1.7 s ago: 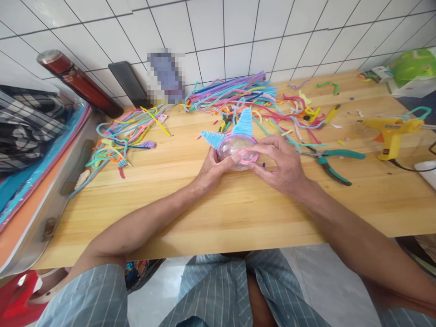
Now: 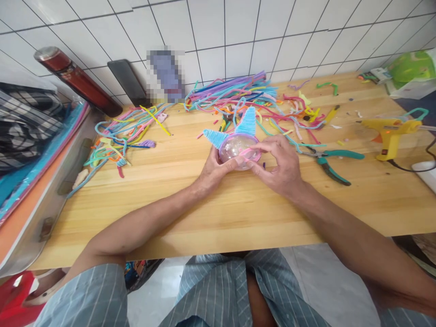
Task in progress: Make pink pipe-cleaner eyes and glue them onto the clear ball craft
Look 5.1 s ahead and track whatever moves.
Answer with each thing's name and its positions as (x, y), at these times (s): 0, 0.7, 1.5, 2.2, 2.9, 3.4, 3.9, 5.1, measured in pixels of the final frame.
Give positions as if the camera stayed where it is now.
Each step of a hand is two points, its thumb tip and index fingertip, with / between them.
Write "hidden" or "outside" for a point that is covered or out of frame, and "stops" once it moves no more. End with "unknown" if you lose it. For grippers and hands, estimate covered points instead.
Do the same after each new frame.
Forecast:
clear ball craft with blue ears: (238, 148) (237, 150) (238, 149) (237, 149) (234, 151) (239, 153) (242, 154) (248, 155)
pink pipe-cleaner ring: (250, 156) (249, 158) (249, 157) (248, 158) (244, 163) (250, 165) stops
yellow hot glue gun: (391, 132) (391, 132) (391, 132) (391, 132) (391, 132) (399, 131) (409, 119) (330, 142)
left hand: (243, 158)/(233, 141) (246, 159)/(237, 143) (242, 157)/(235, 141) (244, 158)/(239, 143) (242, 162)/(229, 143) (243, 165)/(228, 145) (248, 164)/(234, 145) (249, 165)/(248, 152)
right hand: (246, 160)/(247, 148) (247, 162)/(246, 150) (246, 162)/(245, 149) (246, 163)/(247, 151) (286, 138)/(287, 139) (372, 143)/(411, 145) (374, 132)/(386, 136) unknown

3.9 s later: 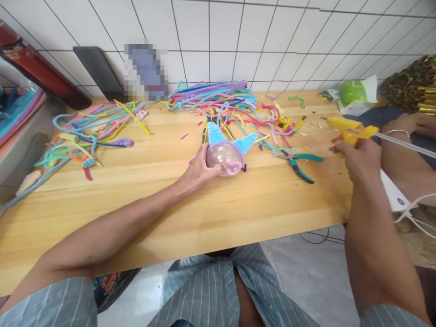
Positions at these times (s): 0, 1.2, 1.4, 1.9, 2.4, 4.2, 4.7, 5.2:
yellow hot glue gun: (352, 131) (298, 147) (285, 150) (279, 158) stops
left hand: (231, 165)/(218, 147) (232, 166)/(230, 154) (231, 166)/(227, 160) (232, 170)/(228, 162) (230, 172)/(229, 167) stops

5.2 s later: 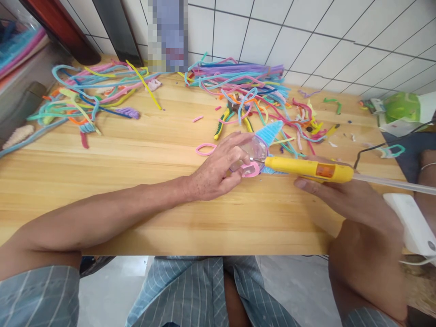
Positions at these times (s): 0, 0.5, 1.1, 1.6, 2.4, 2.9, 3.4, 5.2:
yellow hot glue gun: (309, 169) (309, 169) (309, 170) (309, 171) (310, 172) (310, 171) (312, 172) (315, 176)

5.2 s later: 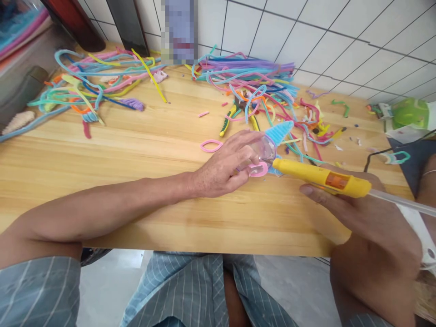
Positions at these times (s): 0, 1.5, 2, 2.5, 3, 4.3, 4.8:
yellow hot glue gun: (322, 178) hidden (323, 175) (322, 175) (323, 178) (337, 176) (407, 160)

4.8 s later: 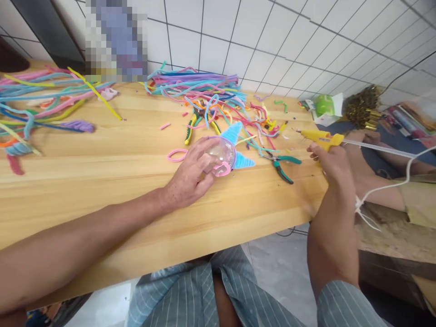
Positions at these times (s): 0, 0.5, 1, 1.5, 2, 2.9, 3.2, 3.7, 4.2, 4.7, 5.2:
clear ball craft with blue ears: (222, 155) (223, 155) (219, 151) (216, 154) stops
yellow hot glue gun: (323, 139) (316, 150) stops
left hand: (211, 171)/(221, 165) (214, 169)/(221, 164) (217, 169)/(220, 161) (220, 168)/(213, 155) (217, 162)/(199, 135) (222, 168)/(207, 144) (223, 167)/(210, 149) (226, 166)/(206, 147) unknown
right hand: (310, 143)/(311, 152) (306, 157)/(317, 169) (224, 170)/(223, 162) (224, 166)/(225, 161) (225, 166)/(226, 161) (228, 169)/(226, 164) (228, 168)/(225, 164) (224, 172)/(221, 165) (223, 172)/(234, 155) (221, 170)/(228, 156) (221, 170)/(226, 157)

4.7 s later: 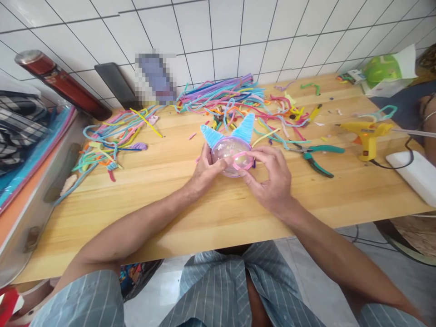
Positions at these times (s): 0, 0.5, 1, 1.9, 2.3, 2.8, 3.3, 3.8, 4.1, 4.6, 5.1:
right hand: (239, 168)/(243, 154) (240, 168)/(242, 156) (238, 170)/(241, 159) (239, 170)/(235, 162) (240, 170)/(236, 163) (239, 170)/(236, 163) (238, 172)/(235, 159) (239, 170)/(234, 159) (239, 171)/(233, 160) (239, 171)/(233, 160) (238, 171)/(239, 154)

